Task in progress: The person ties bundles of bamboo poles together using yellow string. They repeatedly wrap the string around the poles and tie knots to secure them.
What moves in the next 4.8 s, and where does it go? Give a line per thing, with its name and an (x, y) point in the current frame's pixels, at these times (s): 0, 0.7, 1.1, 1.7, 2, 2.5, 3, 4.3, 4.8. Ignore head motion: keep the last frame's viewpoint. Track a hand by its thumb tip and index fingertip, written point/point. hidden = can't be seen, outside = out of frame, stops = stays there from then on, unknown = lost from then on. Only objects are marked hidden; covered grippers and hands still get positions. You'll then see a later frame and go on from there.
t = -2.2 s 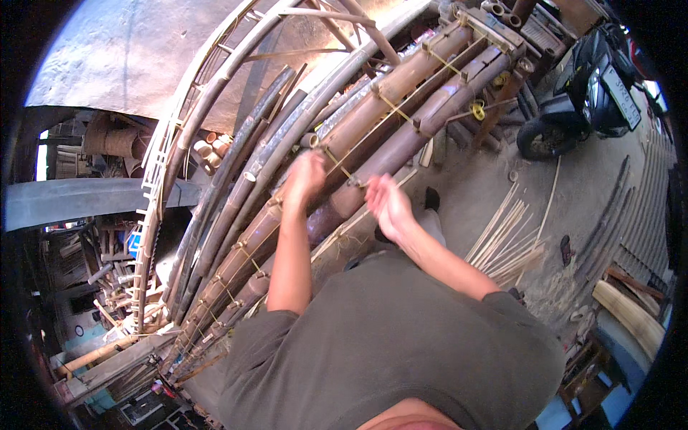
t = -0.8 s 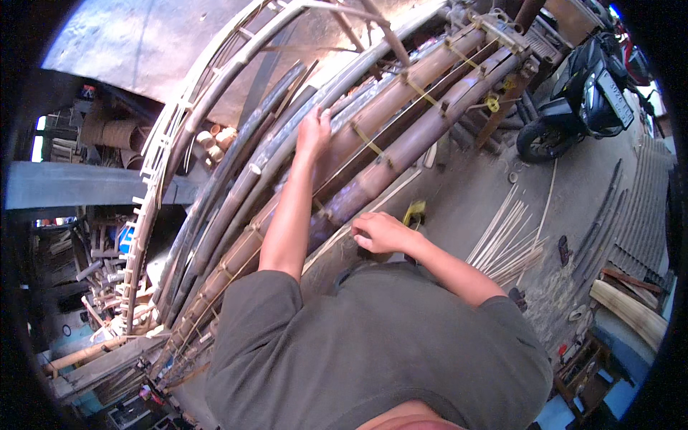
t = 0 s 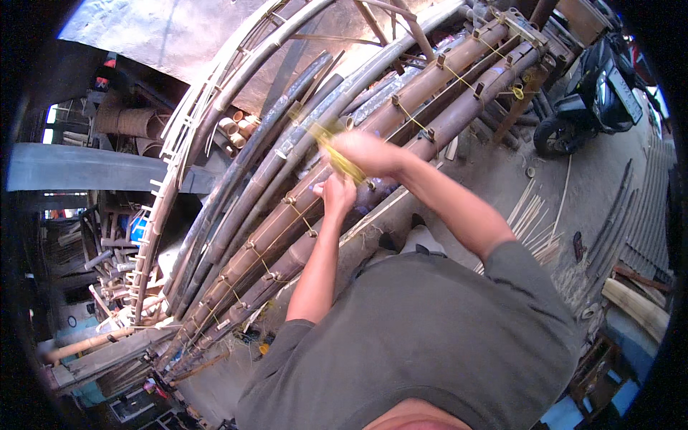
yellow string bundle: hidden hidden hidden hidden (288, 157) (272, 229) (261, 308) hidden hidden
left hand: (352, 166)/(353, 166) (306, 143)/(303, 141) (310, 208)/(304, 195) (291, 194)/(298, 195) (278, 166)/(277, 162) (273, 248)/(269, 239) (263, 246)/(267, 243) (237, 273)/(239, 265) (210, 253)/(215, 250)
right hand: (332, 168)/(342, 182) (339, 267)/(336, 257) (250, 212)/(256, 215) (312, 268)/(328, 269) (321, 273)/(322, 267) (252, 261)/(250, 265) (253, 300)/(267, 302) (204, 269)/(217, 265) (248, 322)/(257, 320)

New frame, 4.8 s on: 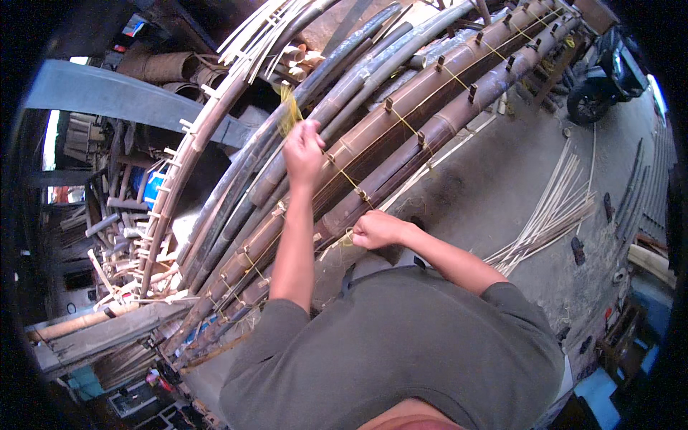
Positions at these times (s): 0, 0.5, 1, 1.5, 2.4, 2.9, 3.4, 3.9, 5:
yellow string bundle: hidden hidden hidden (271, 192) (180, 235) hidden hidden hidden hidden
left hand: (313, 129)/(318, 128) (275, 199)/(274, 194) (292, 218)/(297, 215) (257, 186)/(269, 185) (266, 263)/(262, 254) (261, 260)/(264, 256) (242, 217)/(244, 210) (243, 288)/(243, 281) (212, 254)/(216, 251)
right hand: (355, 238)/(364, 238) (329, 255)/(321, 254) (249, 205)/(268, 206) (303, 293)/(320, 288) (222, 273)/(228, 275) (265, 309)/(280, 305) (276, 311)/(277, 304) (199, 299)/(205, 298) (337, 303)/(324, 292)

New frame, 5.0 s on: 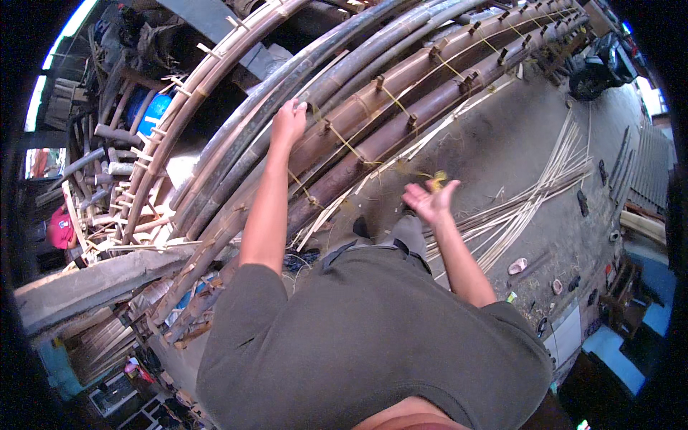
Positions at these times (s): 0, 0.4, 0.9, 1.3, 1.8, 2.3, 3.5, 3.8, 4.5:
long thin bamboo strip: hidden hidden hidden hidden hidden hidden (573, 208) (627, 182) (530, 38)
yellow string bundle: (437, 181) (349, 204) hidden hidden hidden hidden hidden hidden hidden
yellow string bundle: (313, 109) (273, 116) (209, 133) hidden hidden hidden hidden hidden hidden
left hand: (298, 104)/(299, 107) (306, 187)/(301, 181) (301, 183)/(304, 181) (262, 126)/(269, 128) (343, 86)/(338, 74) (483, 218)/(482, 213) (481, 229)/(476, 222) (542, 179)/(538, 171) (492, 50)/(479, 62)
right hand: (455, 180)/(423, 180) (302, 178)/(292, 185) (261, 165)/(281, 183) (297, 231)/(308, 230) (443, 200)/(438, 204) (488, 212)/(485, 213) (555, 220)/(551, 220) (609, 181)/(608, 177) (535, 52)/(525, 53)

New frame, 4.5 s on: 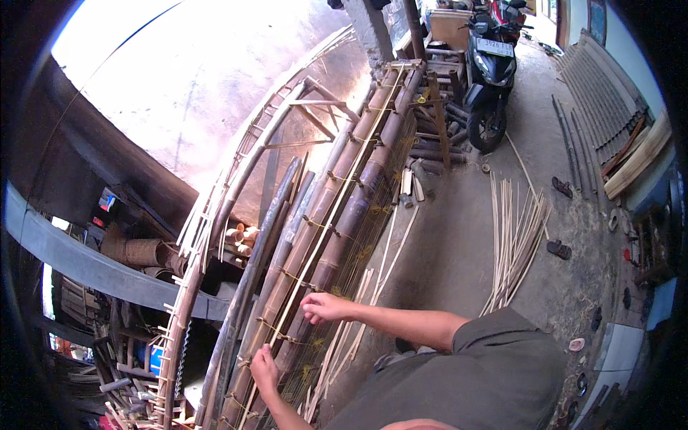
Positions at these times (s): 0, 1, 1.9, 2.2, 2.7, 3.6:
long thin bamboo strip: (298, 288) (381, 111) (374, 106) (378, 102) (375, 110) (369, 123)
left hand: (265, 345)/(269, 356) (386, 96)/(383, 97) (388, 99)/(388, 101) (394, 94)/(389, 96) (393, 99)/(392, 101) (360, 102)/(359, 113)
right hand: (307, 304)/(305, 306) (454, 144)/(451, 149) (411, 99)/(410, 104) (390, 59)/(388, 63) (382, 78)/(385, 88) (434, 102)/(442, 104)

